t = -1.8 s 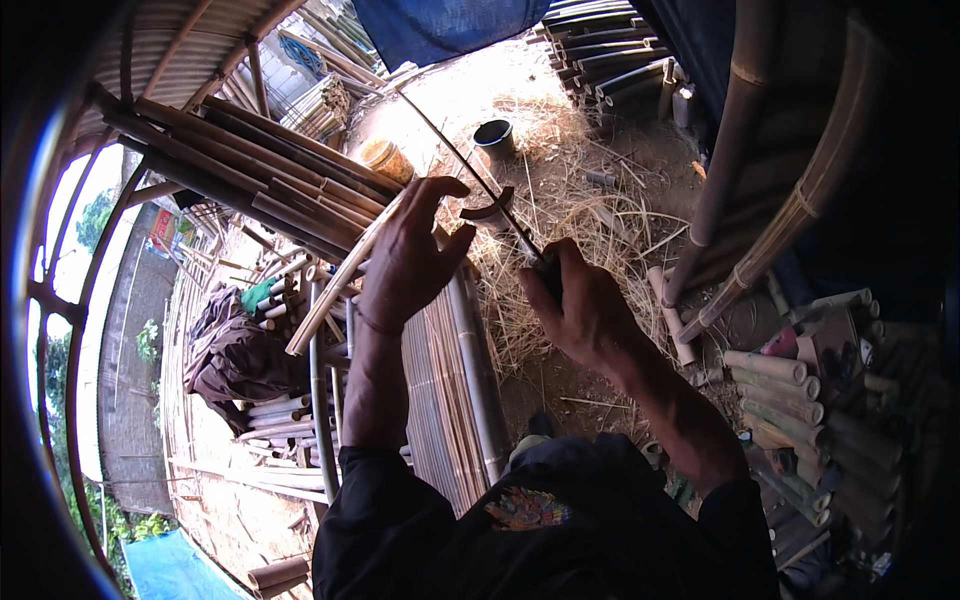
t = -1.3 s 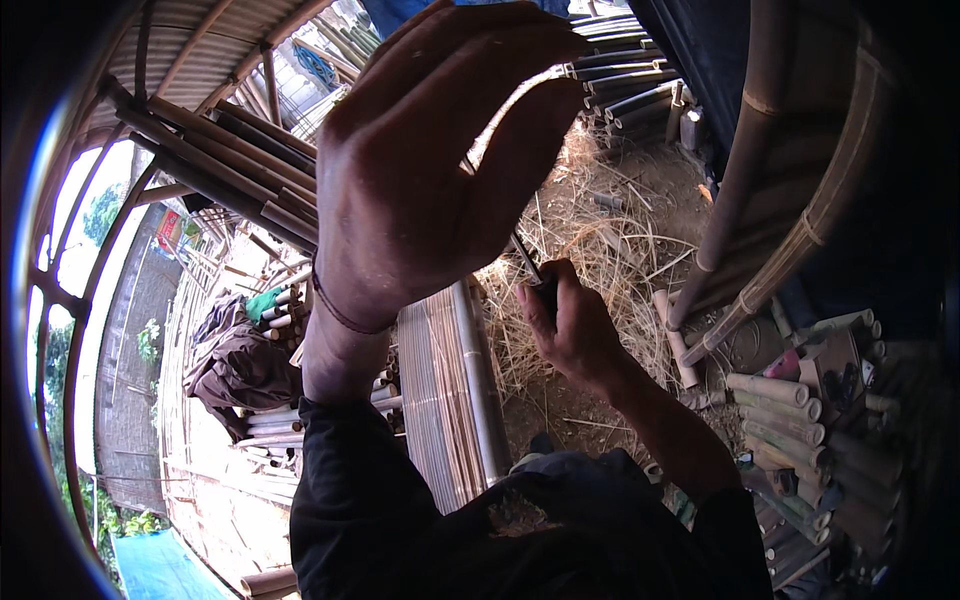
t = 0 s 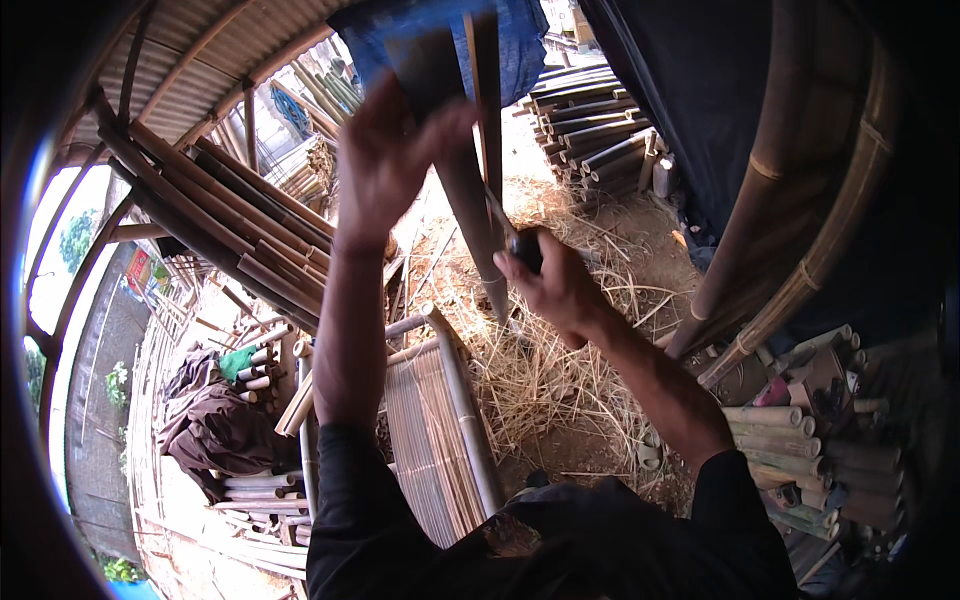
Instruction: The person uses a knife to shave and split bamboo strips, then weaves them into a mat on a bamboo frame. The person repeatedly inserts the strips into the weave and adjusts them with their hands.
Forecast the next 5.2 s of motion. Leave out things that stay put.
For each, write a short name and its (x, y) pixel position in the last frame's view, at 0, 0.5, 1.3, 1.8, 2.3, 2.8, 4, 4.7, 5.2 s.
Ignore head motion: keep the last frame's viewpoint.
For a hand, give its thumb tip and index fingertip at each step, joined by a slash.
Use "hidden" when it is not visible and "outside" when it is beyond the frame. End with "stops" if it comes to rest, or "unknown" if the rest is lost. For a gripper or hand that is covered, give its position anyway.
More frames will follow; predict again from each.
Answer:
long machete knife: (507, 228) (463, 125) (525, 335) (516, 297) (535, 375) (529, 361) (508, 88) (589, 160) (610, 189)
long bamboo strip: (468, 202) (454, 221) (466, 238) (469, 239) (453, 234) (452, 238) (305, 323) (237, 355) (264, 360)
wide bamboo slat: (486, 120) (462, 157) (504, 209) (495, 233) (458, 267) (462, 227) (489, 196) (543, 227) (558, 253)
left hand: (471, 110)/(449, 80) (423, 13)/(413, 31) (473, 250)/(477, 239) (480, 215)/(480, 218) (460, 208)/(453, 208) (437, 213)/(454, 205) (324, 313)/(331, 323) (167, 339)/(179, 353) (212, 378)/(220, 379)
right hand: (500, 260)/(517, 256) (465, 162)/(493, 149) (525, 352)/(540, 350) (524, 311)/(534, 308) (537, 376)/(542, 375) (548, 372)/(547, 364) (499, 136)/(496, 134) (564, 184)/(562, 179) (594, 195)/(586, 196)

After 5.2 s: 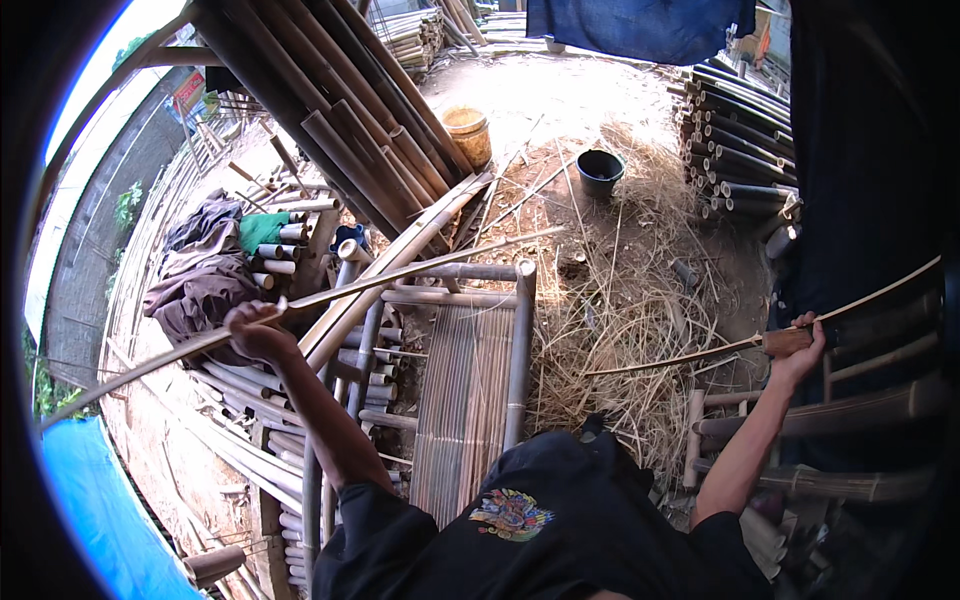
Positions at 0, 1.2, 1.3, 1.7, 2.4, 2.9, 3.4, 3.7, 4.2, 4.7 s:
long machete knife: (833, 331) (752, 268) (756, 332) (757, 516) (768, 557) (797, 519) (781, 516) (701, 489) (726, 398) (672, 325)
long bamboo strip: (322, 298) hidden hidden (789, 481) (779, 536) (798, 514) (779, 505) (701, 472) (769, 388) (740, 200)
wide bamboo slat: (750, 343) hidden hidden (786, 457) hidden hidden hidden hidden hidden hidden
right hand: (817, 323)/(808, 314) (707, 335)/(713, 292) (724, 396)/(727, 356) (737, 543)/(742, 521) (743, 596)/(751, 578) (765, 565)/(767, 550) (766, 544)/(764, 529) (694, 523)/(697, 515) (715, 425)/(721, 419) (678, 332)/(682, 337)

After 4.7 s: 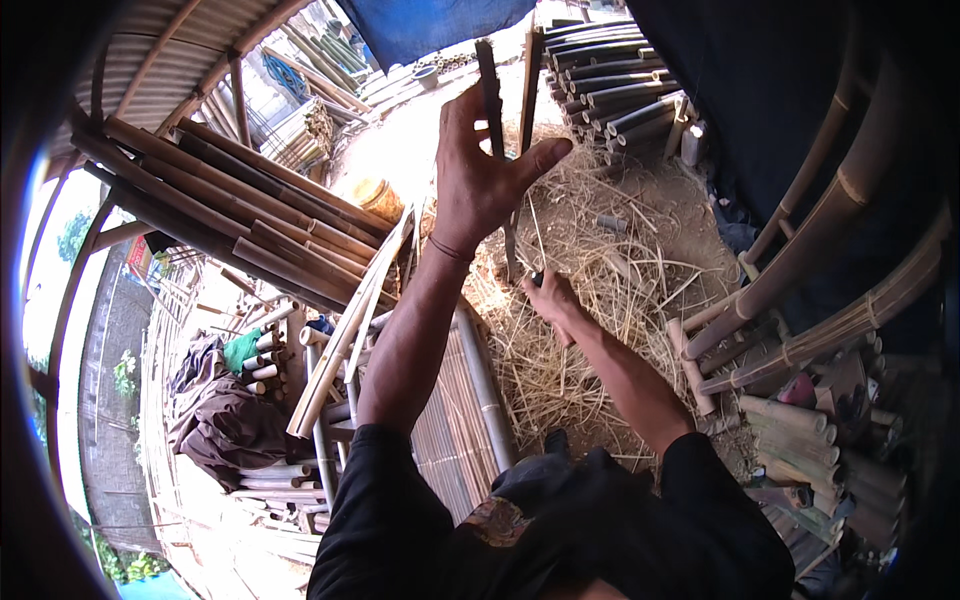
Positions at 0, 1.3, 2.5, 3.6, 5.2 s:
long machete knife: (528, 271) (580, 344) (563, 382) (467, 223) (655, 366)
long bamboo strip: (526, 135) (544, 188) (499, 298) (477, 280) (491, 341)
thin dark bamboo strip: (498, 142) (532, 168) (456, 326) (339, 443) hidden
left hand: (555, 131)/(515, 94) (534, 160)/(515, 152) (429, 259)/(433, 265) (289, 302)/(300, 332) (368, 356)/(418, 359)
right hand: (532, 275)/(549, 277) (579, 354)/(593, 356) (568, 402)/(575, 405) (458, 261)/(461, 254) (663, 399)/(663, 405)

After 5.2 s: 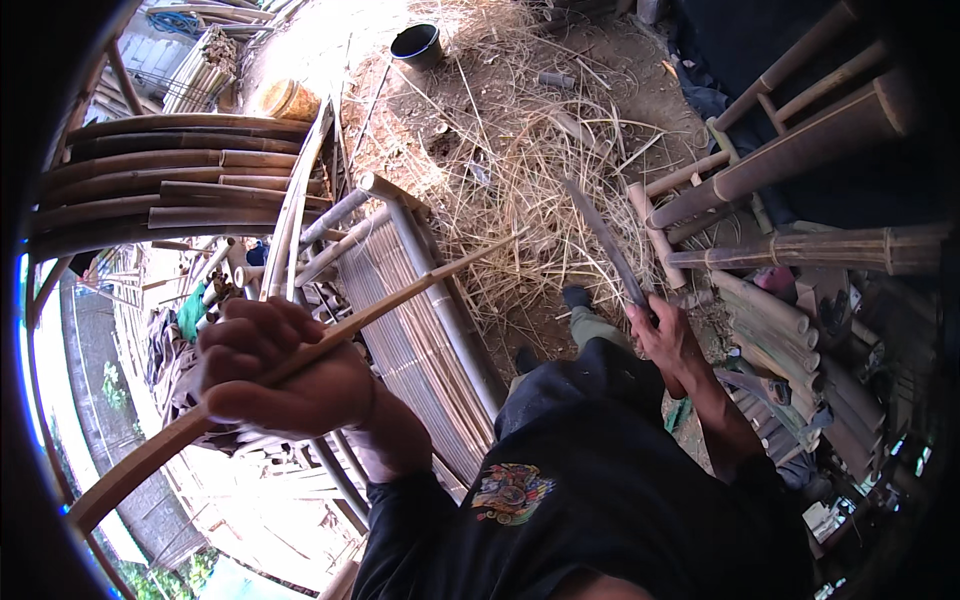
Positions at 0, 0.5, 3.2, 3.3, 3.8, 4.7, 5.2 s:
long machete knife: (619, 265) (456, 287) (423, 251) (402, 304) (415, 407) (452, 12) (433, 297)
long bamboo strip: (353, 324) (460, 280) (432, 362) (402, 374) (421, 406) (498, 259) (408, 258)
left hand: (189, 433)/(259, 388) (283, 505)/(355, 422) (463, 446)/(470, 426) (445, 448)/(450, 428) (463, 476)/(462, 455) (541, 492)/(545, 488) (456, 350)/(456, 327)
right hand: (632, 309)/(632, 314) (512, 331)/(520, 318) (465, 297)/(481, 259) (452, 348)/(471, 301) (455, 427)/(475, 380) (492, 19)/(521, 31) (474, 275)/(484, 237)

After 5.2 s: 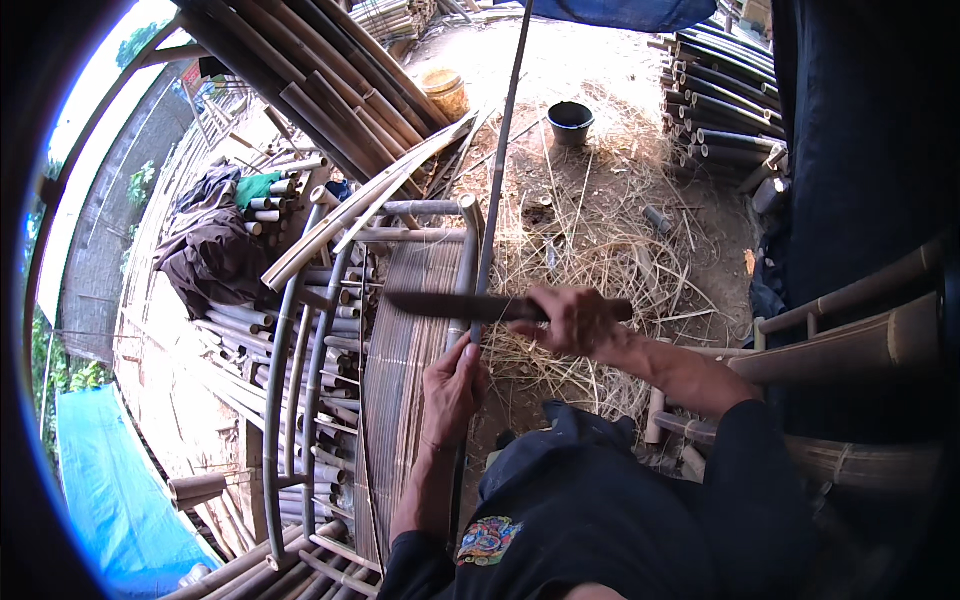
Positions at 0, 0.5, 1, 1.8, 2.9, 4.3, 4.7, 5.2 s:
long machete knife: (483, 307) (486, 253) (549, 185) (452, 292) (637, 162) (493, 259) (622, 113) (553, 220)
long bamboo strip: (485, 270) (478, 302) (488, 328) (442, 323) (513, 362) (461, 358) (512, 327) (403, 275)
left hand: (473, 353)/(481, 340) (436, 422)/(447, 401) (410, 485)/(423, 467) (401, 403)/(424, 385) (376, 518)/(400, 502) (411, 463)/(423, 443) (403, 517)/(414, 507) (426, 349)/(414, 337)
right hand: (522, 310)/(542, 293) (505, 297)/(532, 292) (560, 243)/(590, 250) (486, 329)/(523, 318) (646, 207)/(670, 214) (500, 312)/(537, 302) (646, 141)/(663, 166) (551, 240)/(559, 250)

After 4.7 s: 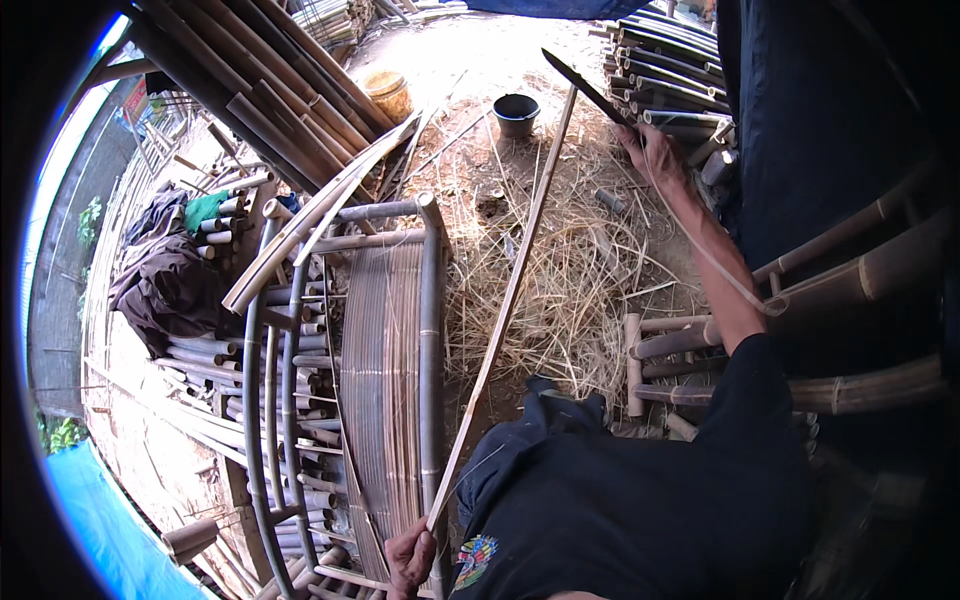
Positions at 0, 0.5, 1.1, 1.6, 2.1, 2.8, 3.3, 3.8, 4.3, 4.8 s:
long machete knife: (595, 97) (531, 205) (524, 165) (463, 297) (507, 130) (500, 206) (583, 87) (511, 167) (475, 261) (532, 113)
long bamboo strip: (502, 315) (388, 273) (469, 289) (451, 257) (488, 290) (498, 296) (523, 287) (488, 301) (466, 306) (490, 288)
left hand: (424, 529)/(431, 517) (422, 347)/(407, 337) (498, 366)/(448, 343) (466, 335)/(464, 329) (478, 471)/(475, 461) (493, 414)/(495, 400) (481, 505)/(486, 492) (493, 421)/(496, 407) (475, 372)/(477, 362) (469, 483)/(472, 482)
right hand: (621, 123)/(634, 145) (532, 224)/(539, 234) (497, 187)/(503, 203) (491, 298)/(508, 277) (534, 156)/(557, 163) (530, 230)/(549, 227) (599, 128)/(600, 145) (510, 190)/(519, 208) (507, 287)/(532, 275) (556, 146)/(576, 148)

